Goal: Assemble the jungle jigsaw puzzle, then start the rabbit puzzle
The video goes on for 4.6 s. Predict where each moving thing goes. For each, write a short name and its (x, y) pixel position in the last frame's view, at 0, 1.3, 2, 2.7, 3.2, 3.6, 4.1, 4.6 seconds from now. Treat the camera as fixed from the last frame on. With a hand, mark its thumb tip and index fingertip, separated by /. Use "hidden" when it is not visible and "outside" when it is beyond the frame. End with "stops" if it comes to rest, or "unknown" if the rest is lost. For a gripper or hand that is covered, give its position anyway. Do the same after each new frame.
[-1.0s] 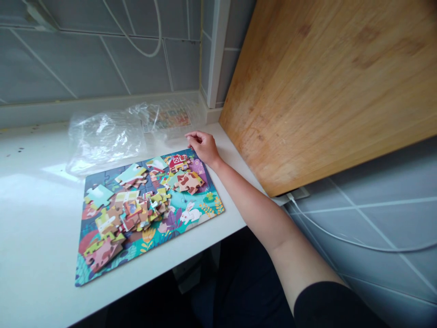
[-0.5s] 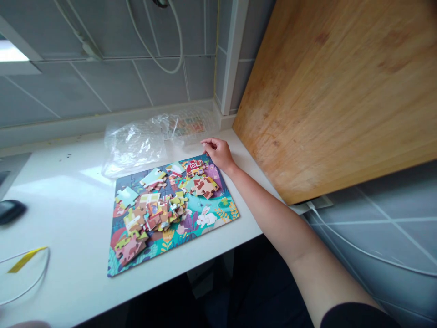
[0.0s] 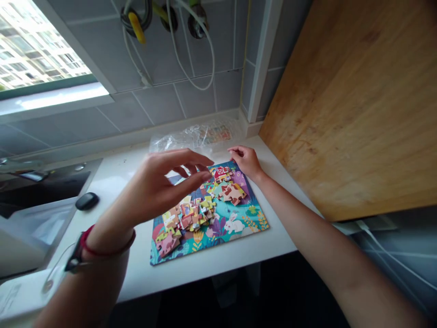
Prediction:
puzzle section with red logo: (222, 174) (216, 168) (217, 161) (213, 161) (210, 161) (210, 160) (213, 158) (215, 158)
left hand: (208, 175)/(208, 166) (213, 167)/(207, 159) (208, 164)/(202, 159) (206, 162)/(199, 159) (204, 161)/(195, 160) (203, 160)/(194, 159) (202, 159)/(196, 156) (205, 163)/(199, 154)
right hand: (230, 151)/(227, 152) (223, 156)/(221, 160) (221, 163)/(221, 163) (223, 158)/(233, 164) (218, 160)/(226, 166) stops

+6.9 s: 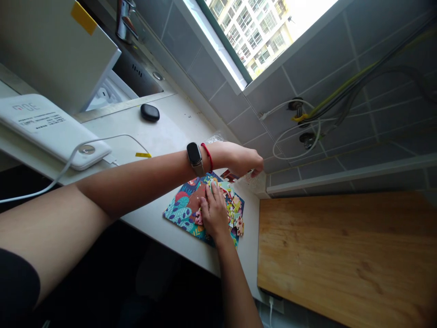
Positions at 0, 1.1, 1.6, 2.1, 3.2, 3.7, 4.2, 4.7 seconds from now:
puzzle section with red logo: (229, 175) (205, 184) (205, 184) (207, 181) (211, 182) hidden hidden hidden
cream and red puzzle section: (239, 225) (246, 234) stops
pile of loose puzzle pieces: (229, 206) (237, 210) (237, 211) (224, 219) (227, 214) (225, 220) (226, 215) (226, 215)
yellow and brown puzzle section: (182, 207) (182, 207) (182, 207) (182, 207) (182, 207) (182, 207) (213, 206) (222, 191)
pink puzzle section: (182, 213) (182, 213) (182, 213) (182, 213) (182, 213) (182, 213) (213, 210) (231, 196)
left hand: (241, 172)/(257, 172) (206, 181)/(220, 180) (216, 186)/(219, 177) (233, 178)/(239, 177) (212, 195)/(224, 180) (217, 194)/(221, 192) (218, 193)/(217, 193) (222, 195)/(219, 192)
right hand: (203, 199)/(205, 185) (210, 202)/(215, 190) (210, 203)/(215, 191) (223, 196)/(224, 185) (223, 197)/(222, 183) (228, 207)/(228, 201) (215, 212)/(217, 212) (231, 197)/(232, 187)

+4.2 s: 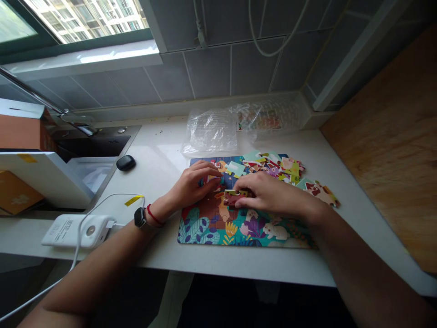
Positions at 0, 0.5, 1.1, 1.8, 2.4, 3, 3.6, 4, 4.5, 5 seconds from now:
yellow and brown puzzle section: (234, 194) (224, 174) (216, 179) (223, 174) (221, 171) (222, 178) (221, 178) (225, 175) (229, 170) (220, 162)
pink puzzle section: (234, 200) (234, 173) (231, 180) (290, 137) (304, 138) (302, 152) (316, 140) (246, 144) (236, 157) (234, 155)
left hand: (220, 179)/(222, 179) (221, 180)/(221, 178) (213, 168)/(218, 167) (218, 179)/(215, 181) (216, 173)/(212, 178) (216, 171)/(212, 178) (217, 172)/(217, 179) (217, 174)/(218, 172) (219, 181)/(219, 181) (209, 168)/(207, 171)
right hand: (235, 202)/(237, 201) (227, 176)/(231, 160) (223, 181)/(228, 176) (290, 127)/(295, 126) (304, 140)/(300, 130) (293, 157)/(297, 139) (313, 143)/(326, 130) (241, 150)/(248, 129) (230, 167)/(237, 145) (224, 174)/(232, 143)

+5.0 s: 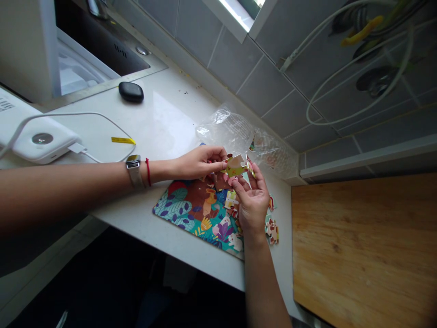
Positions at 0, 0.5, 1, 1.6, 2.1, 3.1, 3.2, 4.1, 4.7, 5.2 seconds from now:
yellow and brown puzzle section: (234, 167) (223, 172) (224, 167) (228, 156) (229, 164) (226, 168) stops
pink puzzle section: (249, 170) (255, 172) (252, 173) (252, 175) (248, 177) (243, 177) (243, 177) (241, 176) stops
left hand: (233, 169)/(225, 168) (229, 161)/(217, 166) (231, 159)/(222, 160) (233, 161)/(228, 158) (234, 174)/(227, 168) (227, 180)/(223, 172) stops
right hand: (234, 180)/(253, 160) (246, 179)/(260, 164) (245, 178)/(256, 166) (245, 178)/(257, 167) (239, 180)/(250, 171) (236, 181)/(244, 172) (236, 180)/(244, 172) (236, 180)/(242, 173) (232, 180)/(239, 172) (232, 180)/(238, 173)

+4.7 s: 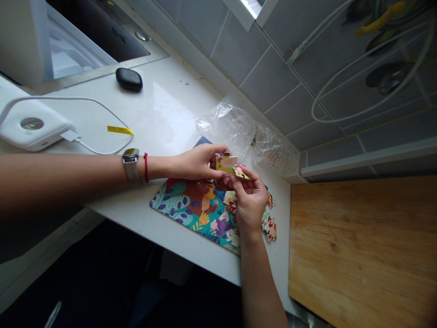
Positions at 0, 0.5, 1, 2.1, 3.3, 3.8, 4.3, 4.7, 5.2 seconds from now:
yellow and brown puzzle section: (227, 165) (226, 165) (222, 165) (223, 171) (219, 176) (206, 183) (185, 189) (181, 190) (173, 188)
pink puzzle section: (240, 171) (240, 173) (242, 176) (221, 186) (218, 190) (204, 202) (183, 206) (180, 210) (171, 208)
left hand: (226, 176)/(229, 166) (227, 176)/(227, 166) (226, 173)/(228, 163) (225, 175)/(227, 169) (229, 167)/(225, 170) (228, 140)/(223, 156) (224, 134)/(223, 152) (226, 134)/(223, 153) (227, 128)/(222, 150)
right hand: (232, 176)/(240, 168) (233, 176)/(239, 169) (255, 175)/(244, 171) (223, 183)/(233, 163) (223, 184)/(230, 164) (208, 192)/(213, 171) (184, 198)/(190, 194) (173, 216)/(173, 201) (165, 216)/(160, 196)

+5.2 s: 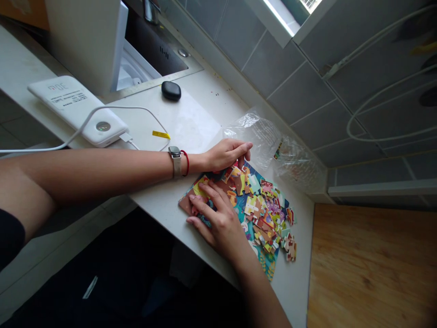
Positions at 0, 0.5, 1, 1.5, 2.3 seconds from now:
left hand: (257, 141)/(248, 161) (240, 105)/(239, 132) (251, 126)/(242, 147) (250, 127)/(241, 148) (232, 170)/(230, 174)
right hand: (191, 217)/(189, 197) (187, 217)/(187, 197) (195, 215)/(197, 198) (261, 200)/(252, 196) outside

